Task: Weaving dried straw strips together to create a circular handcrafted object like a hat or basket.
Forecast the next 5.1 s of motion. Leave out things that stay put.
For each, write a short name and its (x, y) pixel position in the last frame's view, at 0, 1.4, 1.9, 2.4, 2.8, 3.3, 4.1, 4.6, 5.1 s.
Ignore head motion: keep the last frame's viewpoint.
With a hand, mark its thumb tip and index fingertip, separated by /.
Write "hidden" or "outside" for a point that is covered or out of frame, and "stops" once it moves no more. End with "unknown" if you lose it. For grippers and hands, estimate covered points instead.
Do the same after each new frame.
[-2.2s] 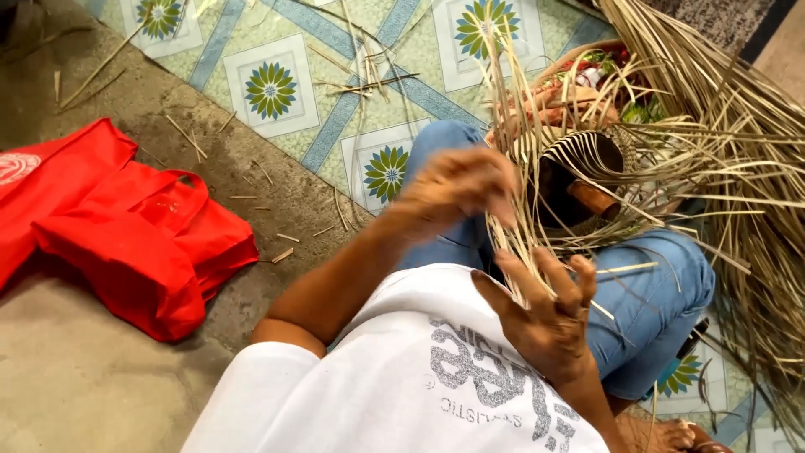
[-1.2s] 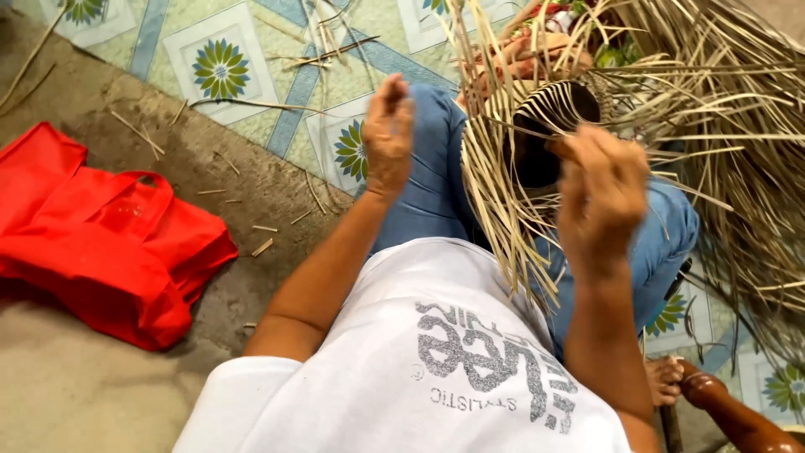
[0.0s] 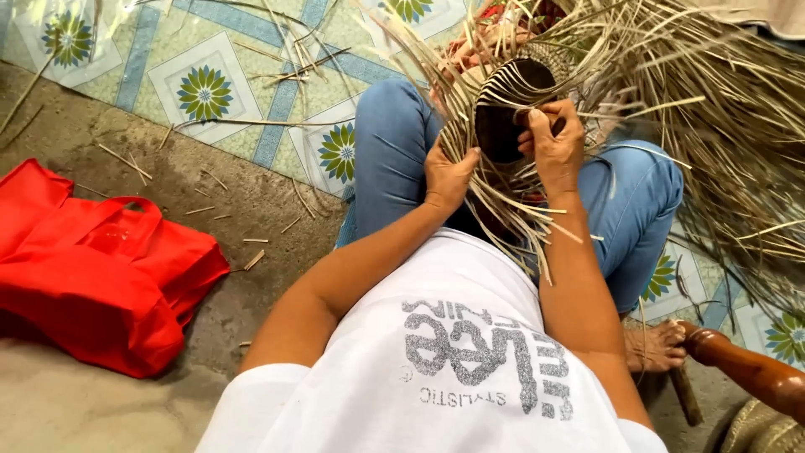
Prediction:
partly woven round straw basket: (513, 116) (512, 101) (524, 105) (529, 109) (534, 114) (534, 113) (508, 114) (503, 112) (500, 110)
left hand: (478, 151)/(467, 137) (470, 93)/(468, 94) (464, 107)/(462, 101) (472, 108)/(466, 108) (482, 109)/(473, 106) (440, 132)/(438, 134) (422, 125)/(427, 122) stops
right hand: (537, 110)/(539, 113) (468, 91)/(469, 88) (465, 100)/(461, 98) (413, 149)/(411, 146) (380, 189)/(378, 187) (379, 182)/(372, 182) (478, 159)/(469, 105) (439, 140)/(439, 98) (426, 111)/(421, 104)

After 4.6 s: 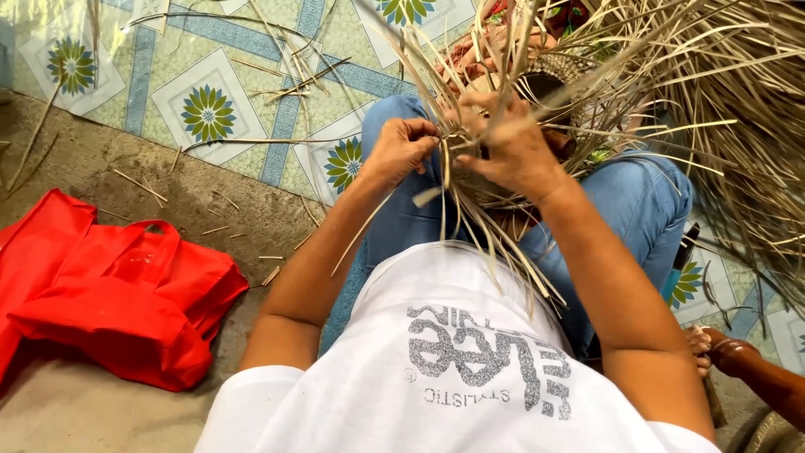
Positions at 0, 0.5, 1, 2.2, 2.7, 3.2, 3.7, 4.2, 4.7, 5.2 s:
left hand: (433, 143)/(440, 138) (428, 139)/(435, 138) (434, 140)/(436, 136) (437, 137)/(437, 132) (441, 134)/(443, 128) (445, 130)/(450, 137) (447, 142)/(451, 138) (445, 134)/(443, 130) (444, 130)/(440, 128) (451, 129)/(446, 144)
right hand: (453, 157)/(452, 115) (439, 128)/(433, 122) (450, 142)/(439, 139) (449, 150)/(445, 148) (441, 133)/(449, 129) (443, 120)/(441, 114) (434, 119)/(436, 116) (445, 119)/(450, 120) (450, 152)/(444, 149) (463, 112)/(452, 110)

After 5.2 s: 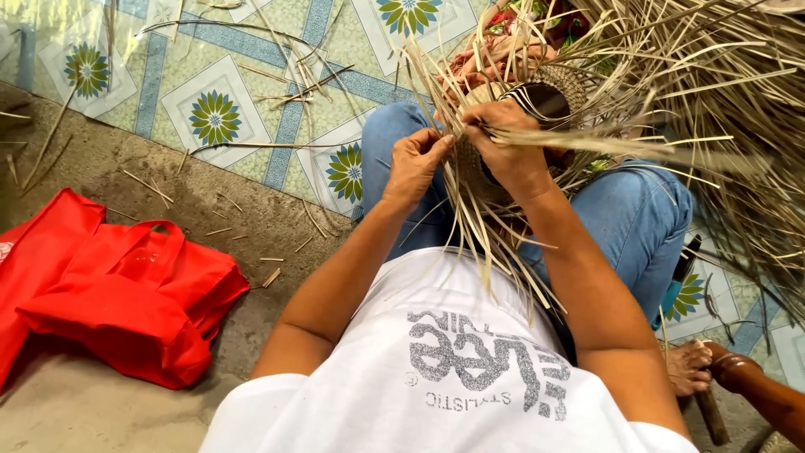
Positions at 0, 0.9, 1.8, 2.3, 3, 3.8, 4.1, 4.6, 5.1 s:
left hand: (456, 138)/(451, 152) (447, 142)/(449, 142) (452, 146)/(456, 139) (453, 140)/(459, 126) (456, 141)/(462, 130) (464, 140)/(471, 139) (465, 134)/(472, 127) (469, 131)/(468, 138) (475, 132)/(474, 130)
right hand: (467, 121)/(457, 119) (450, 130)/(447, 123) (458, 113)/(451, 110) (455, 134)/(458, 125) (441, 109)/(439, 104) (455, 113)/(454, 100) (481, 136)/(482, 127) (482, 136)/(479, 129) (470, 93)/(468, 87)

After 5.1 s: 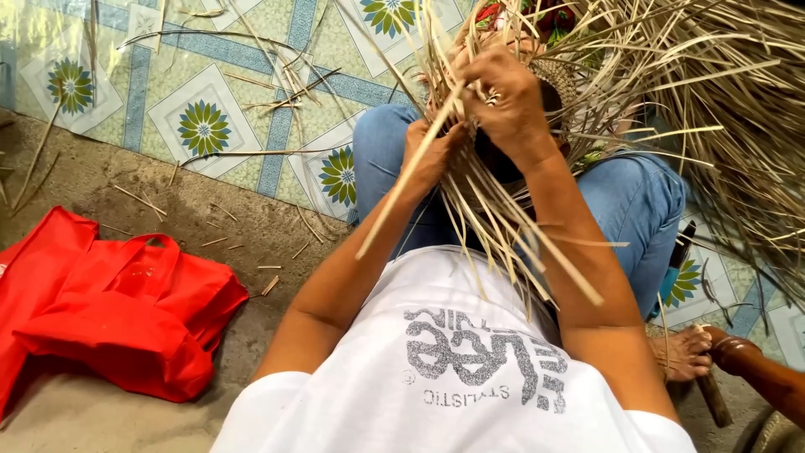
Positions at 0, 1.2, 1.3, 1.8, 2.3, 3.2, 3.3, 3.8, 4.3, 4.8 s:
left hand: (465, 126)/(465, 124) (469, 120)/(467, 131) (470, 126)/(454, 90) (470, 116)/(471, 125) (476, 120)/(471, 124) (477, 123)/(472, 121) (476, 123)/(471, 121) (473, 121)/(466, 134) (472, 128)/(466, 139) (442, 105)/(444, 119)
right hand: (458, 87)/(456, 80) (458, 87)/(447, 83) (467, 58)/(463, 55) (488, 85)/(486, 77) (507, 133)/(502, 128) (510, 136)/(518, 124) (510, 135)/(517, 129) (487, 84)/(491, 84) (499, 17)/(511, 15) (475, 166)/(462, 162)

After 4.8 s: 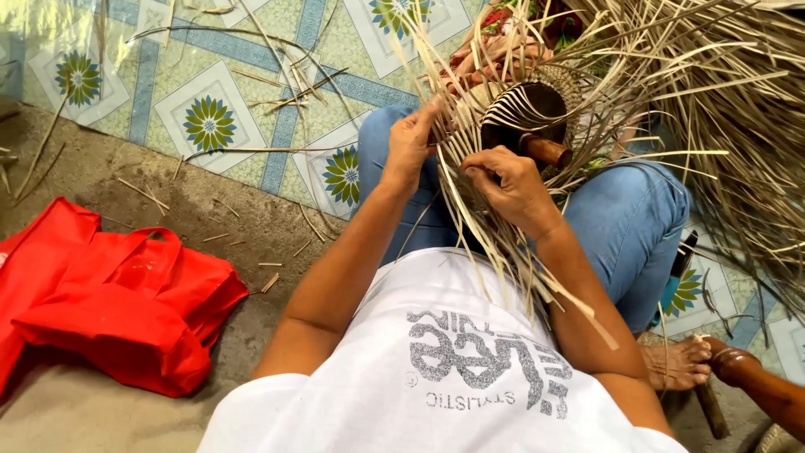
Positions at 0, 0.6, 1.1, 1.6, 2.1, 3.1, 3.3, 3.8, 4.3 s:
left hand: (442, 106)/(444, 120) (447, 132)/(445, 130) (448, 132)/(448, 129) (451, 138)/(451, 132) (447, 114)/(443, 110) (435, 104)/(436, 95) (435, 99)/(431, 94) (423, 124)/(423, 114) (422, 119)/(421, 115)
right hand: (474, 168)/(460, 163) (441, 117)/(443, 114) (440, 117)/(442, 112) (456, 114)/(458, 112) (448, 125)/(447, 119) (434, 123)/(432, 114) (437, 118)/(428, 117) (434, 125)/(420, 120) (436, 127)/(419, 124)

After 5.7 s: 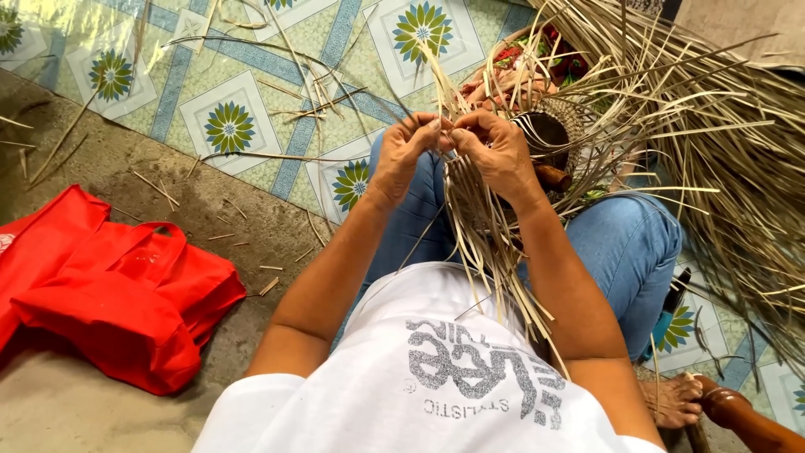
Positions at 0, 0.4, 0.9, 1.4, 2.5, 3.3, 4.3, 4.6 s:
partly woven round straw basket: (523, 156) (521, 153) (525, 151) (523, 145) (520, 143) (517, 141) stops
left hand: (438, 125)/(445, 121) (438, 106)/(440, 98) (408, 94)/(409, 84) (455, 136)/(450, 140) (433, 100)/(435, 85) (450, 142)/(447, 145) (449, 141)/(445, 147) (449, 150)/(447, 144)
right hand: (447, 134)/(446, 132) (452, 124)/(447, 115) (459, 180)/(457, 169) (457, 185)/(449, 172) (458, 143)/(450, 130) (455, 134)/(451, 131) (438, 139)/(435, 134) (443, 124)/(434, 122)

